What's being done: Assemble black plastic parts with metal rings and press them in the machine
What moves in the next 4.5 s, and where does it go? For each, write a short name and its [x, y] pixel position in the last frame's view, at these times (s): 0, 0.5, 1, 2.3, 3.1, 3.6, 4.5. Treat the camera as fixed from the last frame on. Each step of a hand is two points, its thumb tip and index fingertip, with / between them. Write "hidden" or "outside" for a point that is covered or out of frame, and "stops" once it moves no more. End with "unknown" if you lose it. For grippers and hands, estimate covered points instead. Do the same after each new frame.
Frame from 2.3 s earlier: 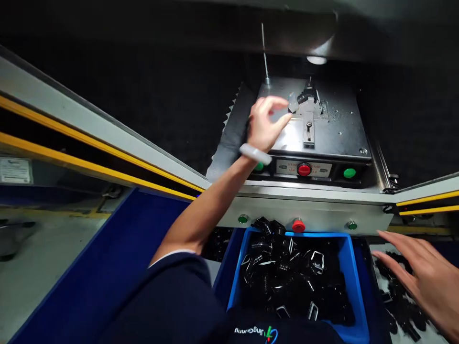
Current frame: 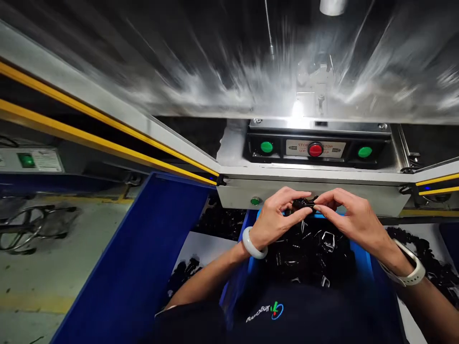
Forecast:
black plastic part with metal ring: [303, 204] [296, 80] [322, 59] [316, 66] [316, 66] [316, 66] hidden
black plastic part with metal ring: hidden [288, 210] [288, 210] [293, 210] [309, 221] [297, 145] [319, 61]
left hand: [309, 209]/[312, 198] [292, 74]/[289, 78] [314, 71]/[310, 53] [287, 220]/[288, 216] [306, 237]/[305, 215] [297, 143]/[288, 140] [308, 61]/[302, 43]
right hand: [318, 207]/[316, 208] [312, 39]/[334, 48] [404, 235]/[420, 200] [351, 238]/[349, 244] [335, 239]/[323, 230] [328, 128]/[318, 124] [396, 236]/[395, 205]

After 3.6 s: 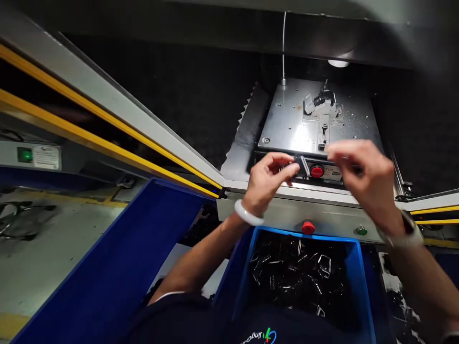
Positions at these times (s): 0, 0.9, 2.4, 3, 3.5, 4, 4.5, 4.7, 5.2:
black plastic part with metal ring: [301, 168] [324, 96] [324, 96] [324, 96] [324, 96] [324, 96] [324, 93] [367, 160] hidden
black plastic part with metal ring: hidden hidden hidden [296, 241] [304, 253] [308, 242] [303, 104] [308, 103] [322, 100]
left hand: [302, 167]/[294, 163] [315, 96]/[311, 82] [288, 246]/[294, 238] [287, 247]/[296, 236] [297, 266]/[302, 244] [309, 235]/[310, 232] [301, 90]/[300, 100] unknown
right hand: [331, 156]/[322, 152] [394, 265]/[392, 232] [345, 245]/[347, 237] [361, 251]/[348, 237] [335, 264]/[316, 259] [325, 242]/[308, 242] [320, 79]/[334, 92] [360, 164]/[366, 146] [370, 236]/[369, 229]

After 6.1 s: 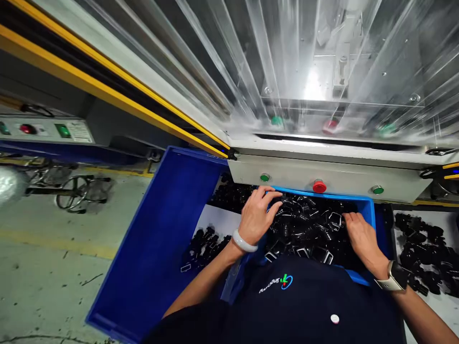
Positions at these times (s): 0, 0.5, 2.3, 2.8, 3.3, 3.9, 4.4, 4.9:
black plastic part with metal ring: hidden [284, 196] [350, 4] [346, 14] stops
black plastic part with metal ring: hidden hidden hidden hidden hidden hidden [321, 199] [325, 145]
left hand: [280, 200]/[282, 195] [284, 187]/[288, 190] [342, 19]/[336, 7] [269, 178]/[266, 166] [292, 193]/[293, 187] [304, 217]/[308, 212] [314, 199]/[318, 194] [326, 143]/[323, 144]
right hand: [350, 221]/[343, 218] [355, 216]/[352, 211] unknown

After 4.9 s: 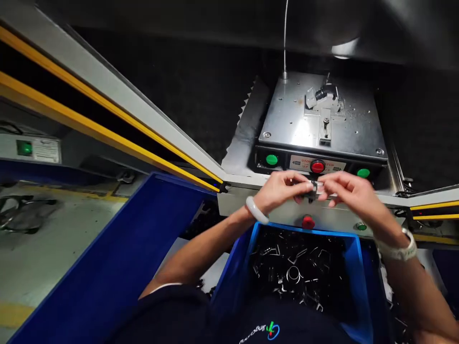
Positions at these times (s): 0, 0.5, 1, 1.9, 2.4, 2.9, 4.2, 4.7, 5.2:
black plastic part with metal ring: [326, 92] [337, 95] hidden hidden hidden hidden hidden hidden hidden
black plastic part with metal ring: [313, 189] [313, 85] [329, 94] hidden hidden hidden [330, 83] hidden hidden
black plastic part with metal ring: hidden hidden hidden hidden [326, 264] [306, 243] [306, 87] [324, 93] [324, 93]
left hand: [314, 185]/[311, 185] [310, 74]/[307, 79] [300, 136]/[300, 131] [303, 245]/[306, 239] [318, 277]/[324, 269] [301, 256]/[300, 231] [307, 77]/[303, 83] [309, 114]/[307, 105] [257, 209]/[256, 198]
right hand: [323, 176]/[319, 178] [338, 97]/[344, 94] unknown

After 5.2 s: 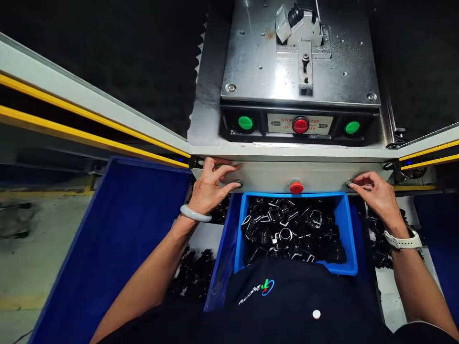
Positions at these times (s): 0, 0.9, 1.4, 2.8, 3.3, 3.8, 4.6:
black plastic part with metal ring: [300, 14] hidden hidden outside hidden hidden hidden
black plastic part with metal ring: hidden hidden [301, 203] [279, 3] outside [313, 7] [302, 0]
left hand: [241, 180]/[238, 169] [304, 229]/[317, 229] [297, 203]/[299, 195] outside [281, 38]/[270, 23] outside [238, 139]/[249, 134]
right hand: [349, 183]/[357, 181] [329, 210]/[325, 211] [335, 211]/[337, 212] outside [374, 205]/[376, 188] [350, 193]/[345, 186] [358, 185]/[357, 183]

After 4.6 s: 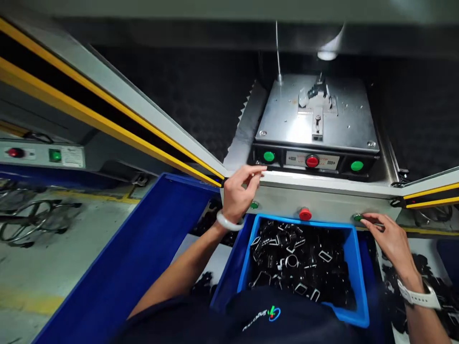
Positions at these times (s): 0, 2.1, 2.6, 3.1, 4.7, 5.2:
black plastic part with metal ring: hidden [274, 207] [292, 209] [305, 173] [310, 90] hidden
left hand: [263, 170]/[271, 166] [273, 208]/[283, 197] [293, 214]/[302, 200] [303, 168]/[313, 165] [275, 169]/[278, 168] [254, 202]/[260, 192]

